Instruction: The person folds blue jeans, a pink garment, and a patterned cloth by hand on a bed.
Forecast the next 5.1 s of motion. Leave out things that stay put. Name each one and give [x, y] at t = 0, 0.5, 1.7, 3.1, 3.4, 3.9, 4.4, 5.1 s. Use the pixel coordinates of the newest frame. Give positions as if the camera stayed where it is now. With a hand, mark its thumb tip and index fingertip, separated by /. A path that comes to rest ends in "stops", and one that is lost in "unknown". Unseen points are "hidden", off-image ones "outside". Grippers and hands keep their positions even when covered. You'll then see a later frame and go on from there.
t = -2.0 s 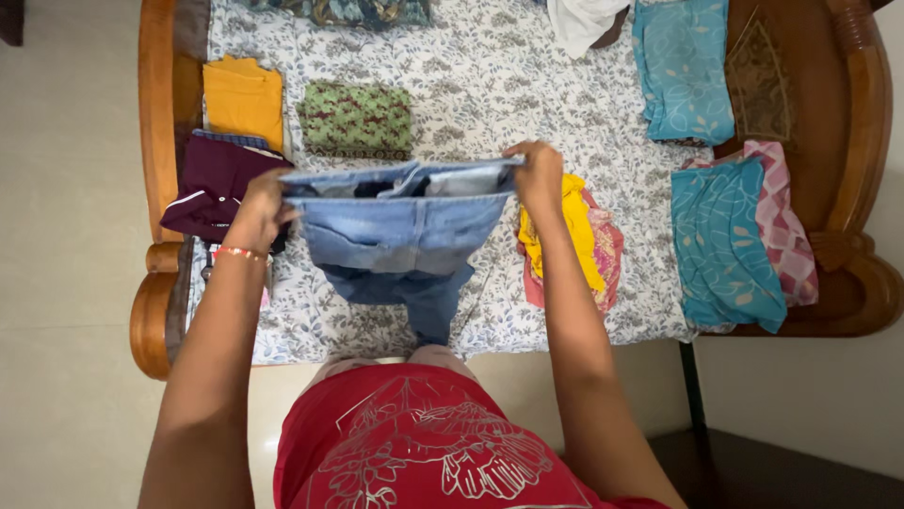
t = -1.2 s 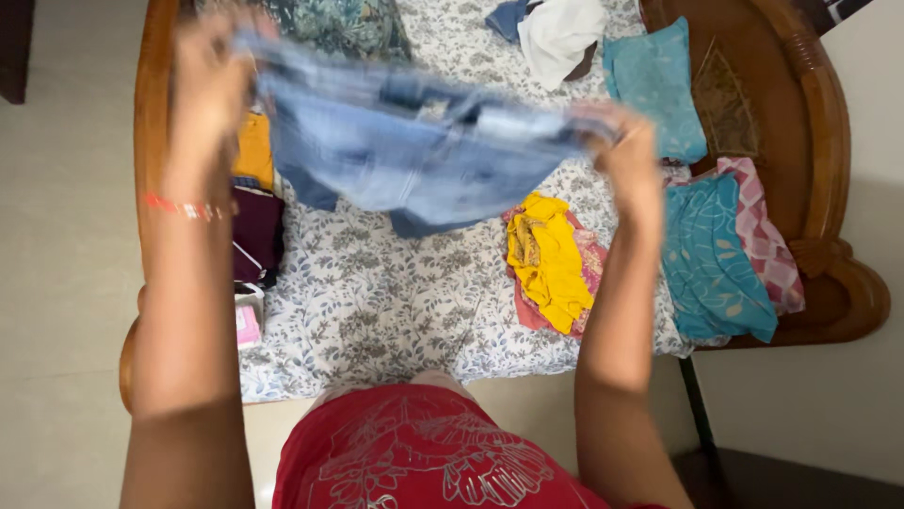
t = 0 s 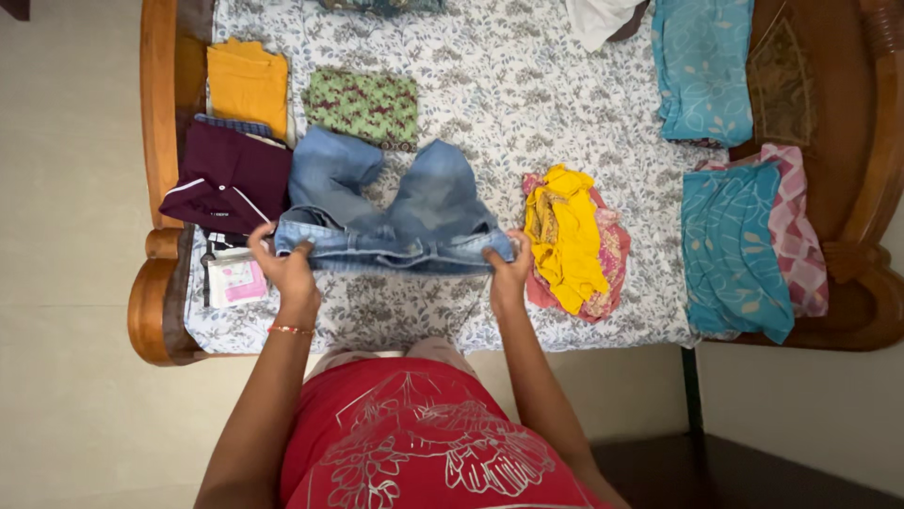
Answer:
blue jeans: [384, 219] [392, 236] [441, 235] [615, 236] [638, 198] [470, 227] [455, 235] [428, 250]
left hand: [310, 243]/[282, 230] [336, 211]/[340, 207] [430, 209]/[435, 141] [594, 215]/[600, 158] [568, 192]/[558, 181] [354, 270]/[341, 278] [338, 280]/[321, 293] [312, 300]/[294, 297]
right hand: [488, 252]/[504, 239] [455, 233]/[461, 216] [456, 188]/[439, 168] [635, 269]/[632, 244] [734, 191]/[727, 184] [475, 189]/[465, 174] [466, 278]/[463, 272] [418, 198]/[424, 203]

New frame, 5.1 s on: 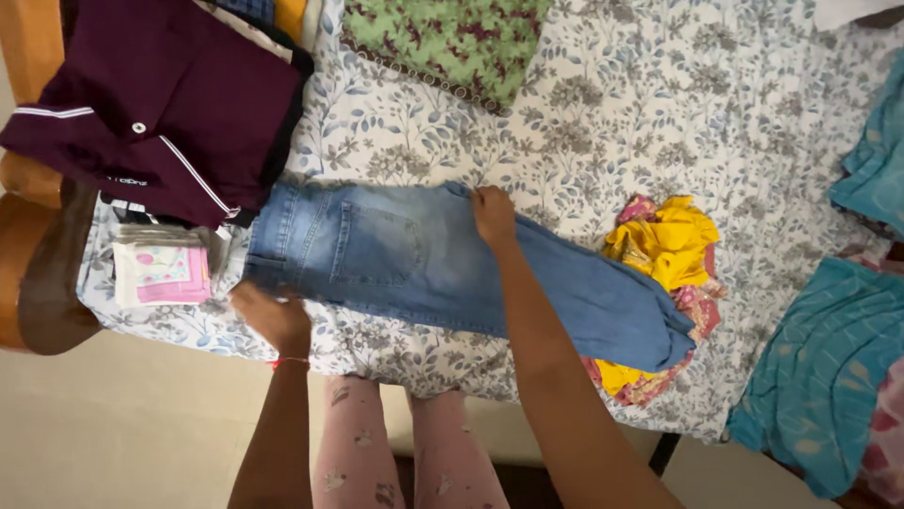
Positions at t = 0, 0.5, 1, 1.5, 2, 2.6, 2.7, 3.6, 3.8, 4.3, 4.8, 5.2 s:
blue jeans: [459, 266] [462, 260] [465, 266] [485, 274] [468, 287] [502, 321] [497, 319] [504, 333] [509, 334] [497, 327] [497, 328] [526, 344]
left hand: [284, 290]/[260, 281] [349, 271]/[333, 223] [349, 272]/[333, 227] [359, 281]/[349, 237] [468, 335]/[472, 305] [541, 363]/[548, 325] [541, 361]/[545, 328] [625, 391]/[623, 386] [620, 392]/[621, 382] [616, 387]/[622, 360] [606, 354]/[623, 327] [617, 347]/[622, 333]
right hand: [472, 192]/[476, 197] [460, 183]/[461, 186] [513, 221]/[518, 212] [598, 323]/[609, 304] [673, 371]/[693, 374] [706, 420]/[701, 404] [684, 417]/[666, 401] [675, 408]/[655, 392] [685, 388]/[668, 375] [690, 366]/[693, 355] [698, 344]/[720, 328] [710, 381]/[714, 358]

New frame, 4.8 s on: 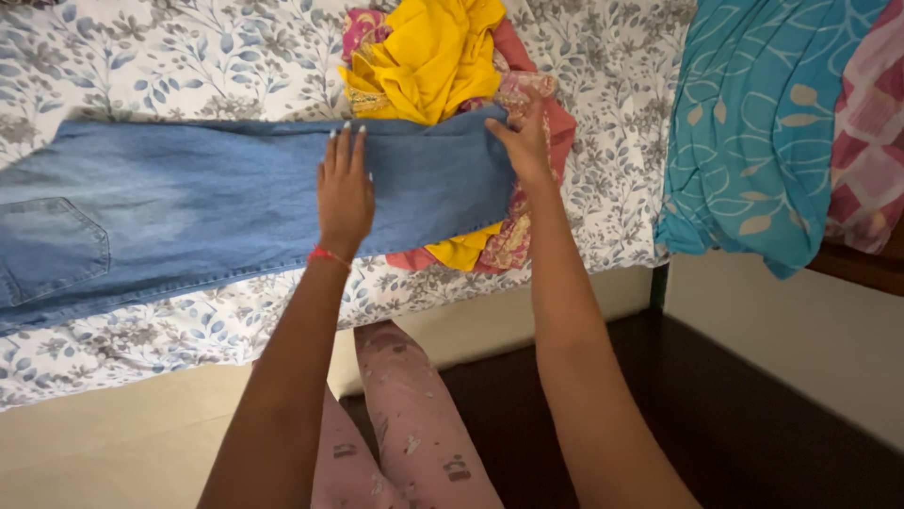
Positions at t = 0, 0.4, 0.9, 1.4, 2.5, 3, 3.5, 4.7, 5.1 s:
blue jeans: [233, 205] [226, 205] [228, 208] [228, 204] [210, 199] [209, 199] [215, 198] [166, 204] [163, 205]
bundle of yellow and pink garments: [455, 96] [455, 96] [455, 96] [455, 96] [455, 96] [455, 96] [455, 96] [437, 31] [270, 17]
left hand: [368, 182]/[363, 137] [370, 166]/[367, 146] [345, 138]/[342, 104] [386, 221]/[381, 204] [380, 225]/[378, 201] [416, 213]/[413, 191] [393, 177]/[394, 178] [348, 218]/[351, 226] [350, 214]/[358, 215]
right hand: [490, 128]/[514, 98] [493, 161]/[493, 132] [479, 177]/[499, 139] [476, 190]/[503, 165] [439, 196]/[450, 180] [456, 225]/[459, 202] [458, 211]/[458, 203] [494, 24]/[482, 4] [469, 64]/[485, 30]

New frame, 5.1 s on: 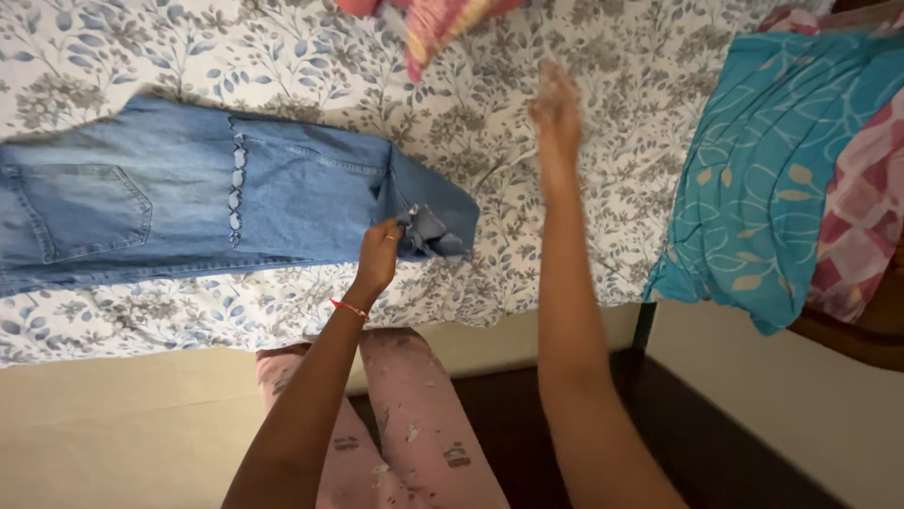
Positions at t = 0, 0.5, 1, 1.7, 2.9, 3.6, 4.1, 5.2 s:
blue jeans: [226, 195] [242, 198] [239, 201] [245, 196] [246, 196] [268, 198] [256, 192] [249, 206]
left hand: [397, 227]/[403, 229] [427, 208]/[424, 213] [431, 203]/[424, 212] [433, 202]/[434, 198] [452, 194]/[448, 193] [400, 186]/[399, 175] [384, 244]/[369, 201] [375, 207]/[363, 164]
right hand: [537, 108]/[555, 79] [491, 282]/[491, 267] [508, 302]/[536, 291] [483, 257]/[479, 242] [426, 246]/[423, 230] [501, 296]/[503, 286] [497, 200]/[501, 199] [512, 230]/[517, 223]

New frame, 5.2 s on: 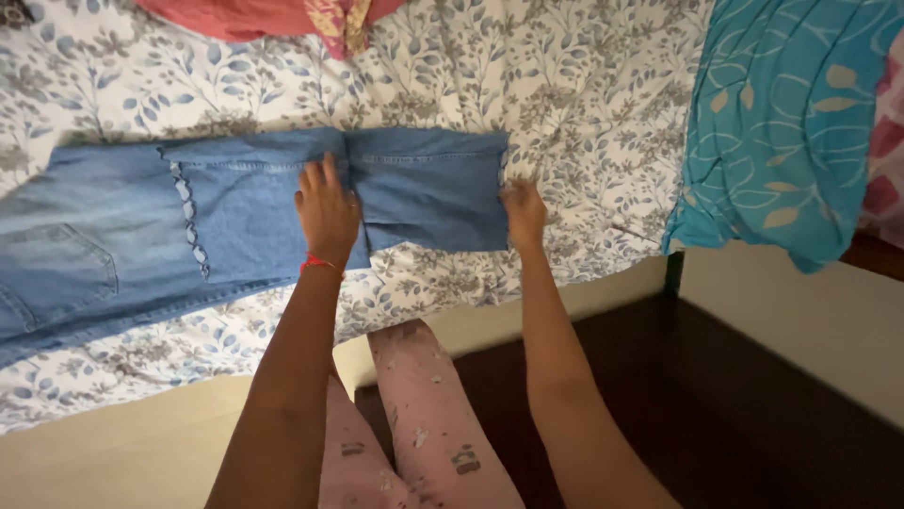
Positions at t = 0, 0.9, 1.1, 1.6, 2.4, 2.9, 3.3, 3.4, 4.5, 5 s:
blue jeans: [226, 216] [221, 216] [225, 214] [231, 205] [240, 194] [233, 203] [241, 194] [241, 195] [244, 198] [233, 196]
left hand: [351, 196]/[328, 152] [309, 156]/[291, 124] [240, 184]/[193, 166] [289, 204]/[254, 175] [309, 254]/[315, 246] [298, 254]/[300, 248] [315, 253]/[303, 235] [322, 257]/[308, 236] [296, 258]/[294, 242] [280, 235]/[293, 244]
right hand: [505, 194]/[511, 186] [476, 160]/[505, 126] [503, 153]/[516, 139] [519, 204]/[526, 182] [480, 208]/[478, 218] [512, 218]/[501, 226] [490, 178]/[501, 172] [496, 175]/[509, 166] [511, 229]/[522, 222] [374, 249]/[366, 220]

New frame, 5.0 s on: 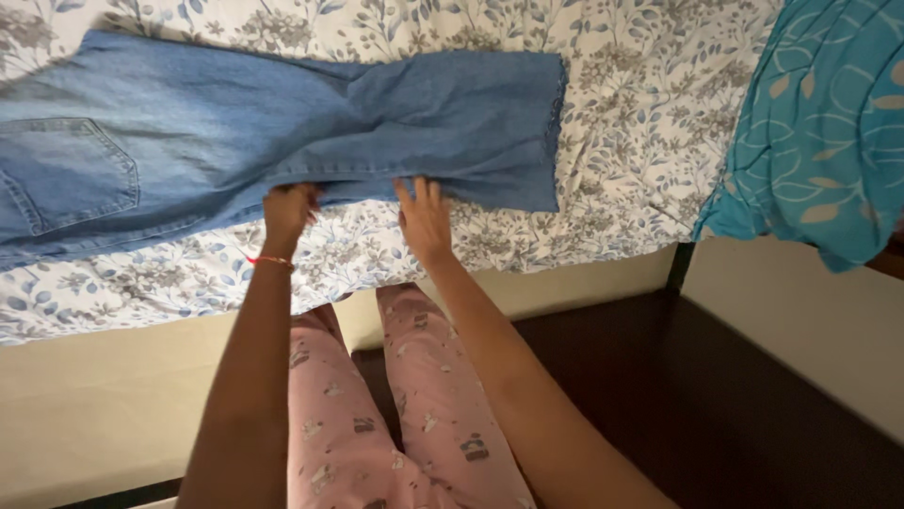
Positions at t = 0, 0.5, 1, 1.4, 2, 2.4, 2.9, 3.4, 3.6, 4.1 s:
blue jeans: [261, 139] [257, 134] [261, 137] [263, 140] [261, 155] [265, 157] [265, 157] [265, 157] [265, 157] [262, 168]
left hand: [305, 186]/[317, 197] [295, 212]/[299, 209] [316, 203]/[315, 193] [315, 225]/[320, 201] [380, 211]/[374, 201] [365, 193]/[373, 141] [366, 199]/[361, 184] [353, 228]/[351, 211] [355, 172]/[346, 126] [344, 152]/[334, 93]
right hand: [404, 211]/[401, 180] [429, 157]/[433, 156] [557, 194]/[570, 188] [549, 195]/[557, 195] [539, 179]/[558, 161] [464, 222]/[459, 187] [412, 217]/[410, 206] [497, 154]/[526, 115] [419, 166]/[403, 128] [518, 174]/[548, 163]

